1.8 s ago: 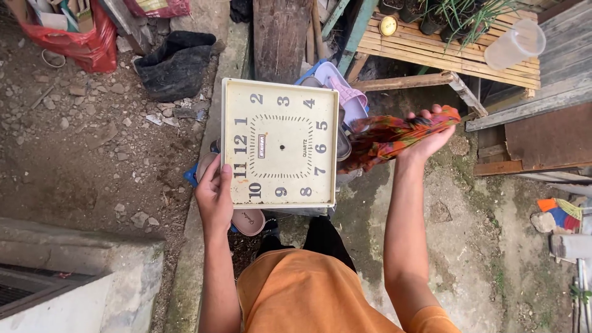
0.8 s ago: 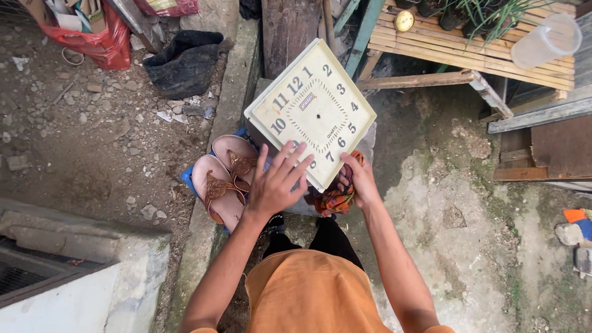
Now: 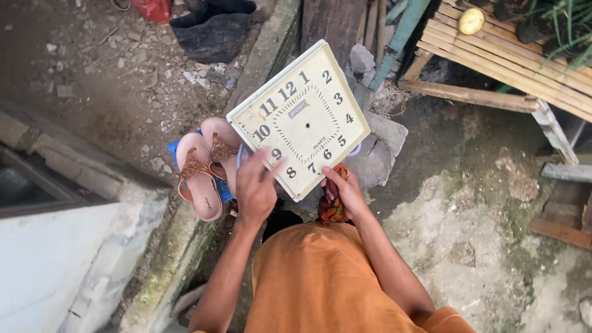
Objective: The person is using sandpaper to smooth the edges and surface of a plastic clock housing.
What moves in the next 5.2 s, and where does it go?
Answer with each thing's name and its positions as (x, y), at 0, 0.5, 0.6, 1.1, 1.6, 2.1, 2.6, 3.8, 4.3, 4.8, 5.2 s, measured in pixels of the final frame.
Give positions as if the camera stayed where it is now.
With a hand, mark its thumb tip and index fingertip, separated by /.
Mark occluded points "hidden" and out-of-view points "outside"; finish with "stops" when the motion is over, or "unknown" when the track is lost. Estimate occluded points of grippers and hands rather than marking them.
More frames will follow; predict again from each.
square cream plastic clock housing: (302, 122) (307, 116) (316, 105) (377, 76) (366, 82) (365, 99) (364, 124) (359, 167) (347, 172) (376, 148) (394, 135)
orange-red patterned cloth: (333, 200) (352, 188) (363, 181) (401, 156) (344, 194) (381, 176) (393, 195) (404, 202) (422, 197) (390, 196) (432, 182)
left hand: (280, 176)/(288, 156) (281, 144)/(276, 136) (294, 131)/(287, 126) (355, 105)/(348, 101) (361, 105)/(352, 101) (381, 130)/(368, 92) (376, 148)/(389, 141) (357, 185)/(367, 184) (348, 190)/(356, 190) (364, 172)/(368, 146) (373, 160)/(375, 133)
right hand: (327, 169)/(328, 179) (350, 157)/(348, 159) (366, 153)/(370, 144) (359, 157)/(387, 128) (360, 151)/(349, 152) (393, 149)/(392, 134) (399, 160)/(392, 158) (404, 187)/(407, 173) (376, 203)/(377, 189) (384, 191)/(390, 188) (407, 177)/(412, 173)

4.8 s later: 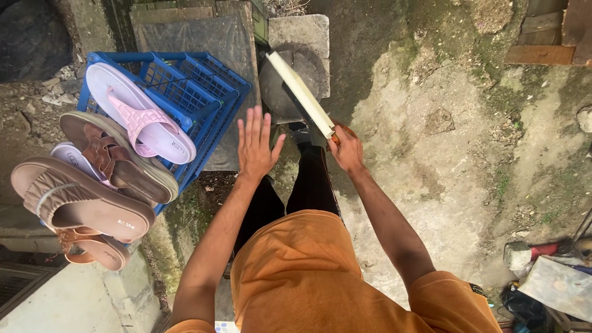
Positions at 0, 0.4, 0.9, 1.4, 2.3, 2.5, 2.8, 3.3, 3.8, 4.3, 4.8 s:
square cream plastic clock housing: (299, 94) (299, 80) (333, 75) (315, 82) (306, 99) (301, 105) (269, 141) (257, 227) (265, 296) (279, 314) (251, 290)
orange-red patterned cloth: (335, 141) (365, 116) (362, 132) (361, 126) (368, 111) (369, 111) (332, 116) (282, 180) (258, 252) (269, 272) (251, 249)
left hand: (288, 140)/(272, 114) (285, 128)/(264, 103) (277, 116)/(258, 90) (276, 100)/(253, 79) (278, 124)/(248, 110) (272, 141)/(236, 128) (259, 183)/(225, 181) (271, 261)/(253, 265) (286, 317)/(280, 324) (299, 332)/outside (267, 312)/(262, 316)
right hand: (327, 139)/(332, 132) (335, 123)/(339, 115) (364, 96)/(358, 102) (356, 90)/(358, 84) (354, 99)/(358, 78) (348, 103)/(350, 83) (312, 114)/(308, 95) (272, 189)/(260, 179) (254, 262)/(241, 260) (265, 282)/(252, 281) (242, 260)/(230, 256)

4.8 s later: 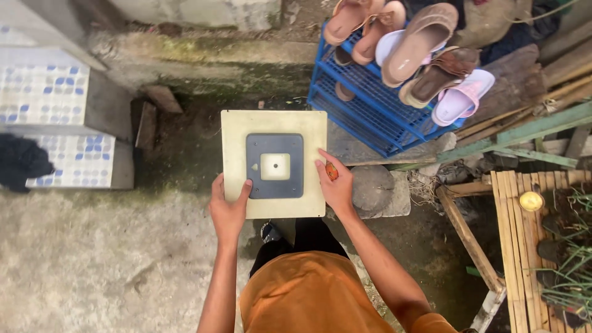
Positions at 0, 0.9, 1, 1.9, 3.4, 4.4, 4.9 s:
square cream plastic clock housing: (275, 165) (430, 65) (438, 55) (454, 22) (462, 23) stops
orange-red patterned cloth: (331, 171) (453, 123) (456, 115) (421, 95) (432, 87) (449, 96) (454, 97)
left hand: (248, 180)/(227, 171) (402, 45)/(388, 26) (414, 27)/(402, 11) (442, 57)/outside (438, 61)/(481, 10) stops
right hand: (316, 160)/(319, 148) (446, 106)/(464, 94) (449, 99)/(468, 88) (440, 75)/(453, 72) (437, 80)/(453, 74) (450, 89)/(462, 84) (472, 83)/(487, 79)

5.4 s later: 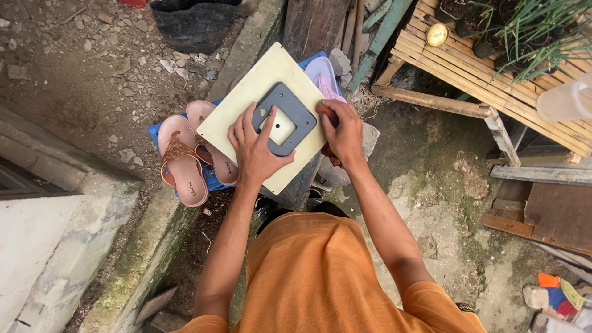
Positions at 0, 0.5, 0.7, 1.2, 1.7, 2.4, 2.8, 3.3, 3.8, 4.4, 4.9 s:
orange-red patterned cloth: (328, 139) (314, 159) (306, 160) (299, 150) (305, 138) (324, 146) (328, 167) (300, 152) (295, 149) (298, 121) (310, 147)
left hand: (292, 152)/(276, 109) (293, 153)/(276, 109) (294, 153)/(277, 109) (294, 155)/(276, 109) (292, 156)/(275, 111) (292, 157)/(277, 110) (259, 167)/(284, 103) (291, 168)/(282, 103) stops
right hand: (322, 119)/(322, 105) (307, 137)/(307, 125) (305, 140)/(306, 127) (303, 143)/(302, 133) (302, 127)/(303, 113) (320, 124)/(323, 113) (324, 147)/(327, 136) (296, 155)/(296, 142) (292, 148)/(291, 135) (290, 126)/(291, 112) (307, 148)/(310, 135)

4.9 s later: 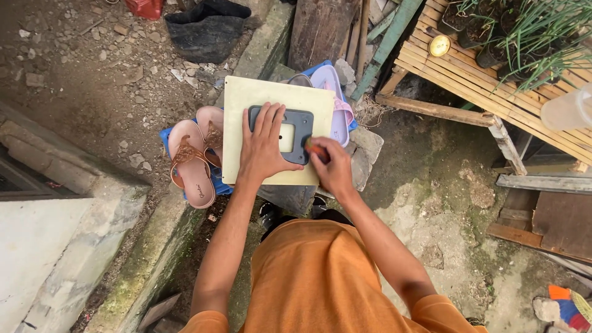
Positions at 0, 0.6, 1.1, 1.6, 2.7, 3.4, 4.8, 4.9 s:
orange-red patterned cloth: (316, 151) (325, 150) (319, 185) (327, 135) (320, 178) (332, 139) (325, 188) (325, 184)
left hand: (301, 169)/(281, 107) (303, 170)/(284, 109) (303, 171)/(284, 108) (304, 171)/(286, 111) (305, 173)/(287, 113) (305, 171)/(286, 112) (313, 149)/(288, 102) (311, 152)/(289, 101)
right hand: (314, 152)/(317, 139) (316, 121)/(321, 114) (316, 160)/(318, 156) (323, 130)/(327, 120) (318, 174)/(319, 164) (328, 135)/(330, 128) (319, 164)/(322, 158) (321, 166)/(324, 159)

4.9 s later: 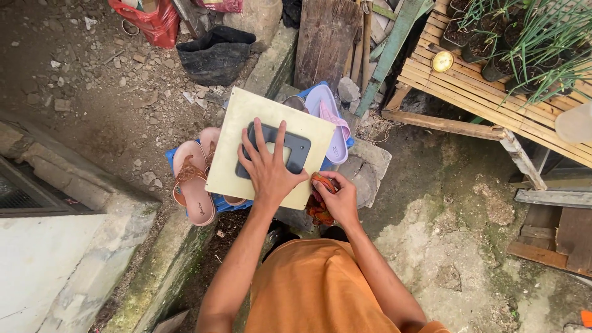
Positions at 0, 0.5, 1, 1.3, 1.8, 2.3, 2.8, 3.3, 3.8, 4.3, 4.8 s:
orange-red patterned cloth: (320, 200) (315, 185) (327, 177) (324, 186) (323, 192) (318, 164) (310, 195) (322, 183) (318, 153) (309, 155) (318, 182)
left hand: (304, 169)/(280, 121) (286, 187)/(295, 141) (291, 183)/(295, 146) (291, 182)/(295, 146) (291, 183)/(295, 148) (290, 182)/(294, 148) (291, 182)/(294, 148) (291, 185)/(296, 149) (291, 184)/(293, 152) (291, 183)/(290, 152) (298, 183)/(291, 140)
right hand: (316, 182)/(319, 175) (309, 184)/(313, 173) (321, 169)/(323, 160) (321, 177)/(324, 167) (320, 172)/(322, 164) (315, 162)/(313, 150) (304, 188)/(305, 177) (319, 169)/(324, 161) (309, 149)/(309, 139) (300, 146)/(302, 135) (314, 165)/(316, 155)

